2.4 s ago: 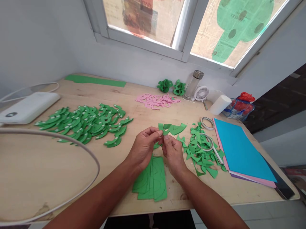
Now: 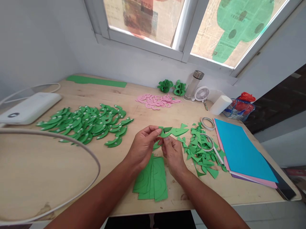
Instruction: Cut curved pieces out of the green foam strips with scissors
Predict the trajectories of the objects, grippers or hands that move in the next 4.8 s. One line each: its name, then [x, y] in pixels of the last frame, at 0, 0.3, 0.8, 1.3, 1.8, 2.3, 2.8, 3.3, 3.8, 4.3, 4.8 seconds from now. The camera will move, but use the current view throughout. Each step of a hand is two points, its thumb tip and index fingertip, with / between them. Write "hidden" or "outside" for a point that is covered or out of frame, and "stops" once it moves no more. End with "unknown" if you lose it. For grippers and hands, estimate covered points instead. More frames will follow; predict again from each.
small black snip scissors: [164, 139] [164, 139] [164, 139] [164, 139] [164, 139] [178, 137] [178, 128] [174, 133] [174, 132] [181, 131] [188, 129]
curved green foam piece: [164, 132] [164, 132] [164, 132] [164, 131] [164, 132] [158, 129] [156, 126] [160, 124] [158, 125] [169, 138] [170, 136]
left hand: [164, 131]/[159, 132] [164, 132]/[160, 133] [164, 131]/[160, 133] [164, 132]/[160, 134] [165, 132]/[162, 134] [161, 128]/[155, 129] [160, 128]/[155, 126] [160, 126]/[158, 121] [167, 134]/[165, 135] [172, 147]/[169, 146] [171, 141]/[166, 143]
right hand: [166, 135]/[159, 145] [167, 135]/[160, 146] [166, 134]/[160, 145] [166, 134]/[160, 145] [167, 134]/[161, 145] [181, 127]/[172, 137] [175, 128]/[170, 134] [165, 134]/[166, 138] [167, 132]/[167, 137] [172, 130]/[173, 135] [179, 127]/[180, 132]

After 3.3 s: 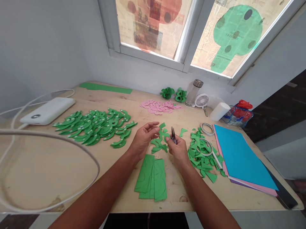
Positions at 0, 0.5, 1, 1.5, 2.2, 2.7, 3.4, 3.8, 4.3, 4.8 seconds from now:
small black snip scissors: [174, 136] [174, 135] [180, 134] [186, 133] [182, 134] [179, 134] [167, 142] stops
curved green foam piece: [161, 127] [160, 128] [169, 140] [171, 138] [170, 131] [170, 129] [166, 126] stops
left hand: [162, 129]/[160, 125] [167, 136]/[166, 137] [172, 148]/[169, 147] [171, 142]/[166, 145] [169, 138]/[164, 139] [166, 135]/[163, 137] [162, 132]/[158, 135] stops
right hand: [165, 136]/[167, 140] [167, 135]/[167, 139] [172, 133]/[173, 137] [179, 130]/[179, 135] [173, 132]/[172, 134] [172, 133]/[171, 135] [167, 134]/[160, 145] [167, 134]/[160, 146] stops

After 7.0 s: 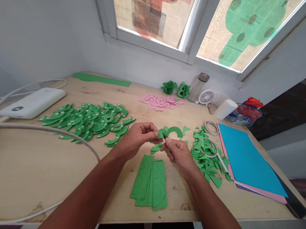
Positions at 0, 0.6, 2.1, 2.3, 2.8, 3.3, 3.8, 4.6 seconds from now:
curved green foam piece: [168, 130] [167, 126] [164, 119] [165, 120] stops
right hand: [166, 138]/[162, 151] [167, 137]/[161, 148] [171, 135]/[163, 144] [169, 135]/[162, 145] stops

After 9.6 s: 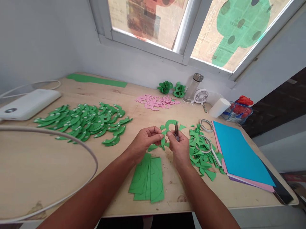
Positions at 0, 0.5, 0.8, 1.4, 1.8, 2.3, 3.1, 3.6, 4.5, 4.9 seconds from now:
small black snip scissors: [176, 132] [186, 132] [186, 129] [165, 140] [170, 135] [175, 131] [163, 155] [164, 156] [165, 159] [170, 156]
curved green foam piece: [167, 127] [163, 126] [162, 130] [151, 143] [156, 145] stops
green foam strip with traced curves: [156, 179] [156, 179] [156, 179] [156, 179] [156, 179] [156, 179] [156, 179] [156, 179] [156, 179] [163, 177]
left hand: [167, 137]/[163, 138] [161, 132]/[157, 133] [155, 133]/[154, 133] [141, 139]/[142, 140] [152, 131]/[157, 131] [145, 163]/[146, 157] [150, 177]/[151, 172] [152, 177]/[152, 172] [152, 176]/[152, 171] [146, 176]/[149, 173]
right hand: [168, 131]/[169, 137] [179, 129]/[177, 133] [180, 127]/[175, 131] [164, 145]/[162, 144] [170, 141]/[167, 140] [174, 137]/[174, 134] [161, 160]/[162, 160] [162, 160]/[163, 161] [161, 164]/[161, 164] [164, 160]/[165, 164]

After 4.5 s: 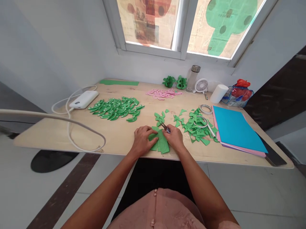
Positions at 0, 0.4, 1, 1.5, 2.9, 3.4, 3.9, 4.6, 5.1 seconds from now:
small black snip scissors: [166, 128] [169, 125] [171, 115] [173, 118] [165, 113] stops
green foam strip with traced curves: [163, 142] [165, 139] [162, 125] [157, 100] [151, 99] [154, 101] stops
left hand: [157, 138]/[158, 136] [152, 135]/[154, 134] [164, 129]/[160, 133] [161, 105]/[157, 107] [160, 102]/[159, 105] [163, 104]/[162, 108] stops
right hand: [163, 131]/[164, 132] [165, 128]/[166, 131] [164, 115]/[166, 119] [175, 109]/[169, 116] [166, 105]/[161, 113] [166, 106]/[163, 117] stops

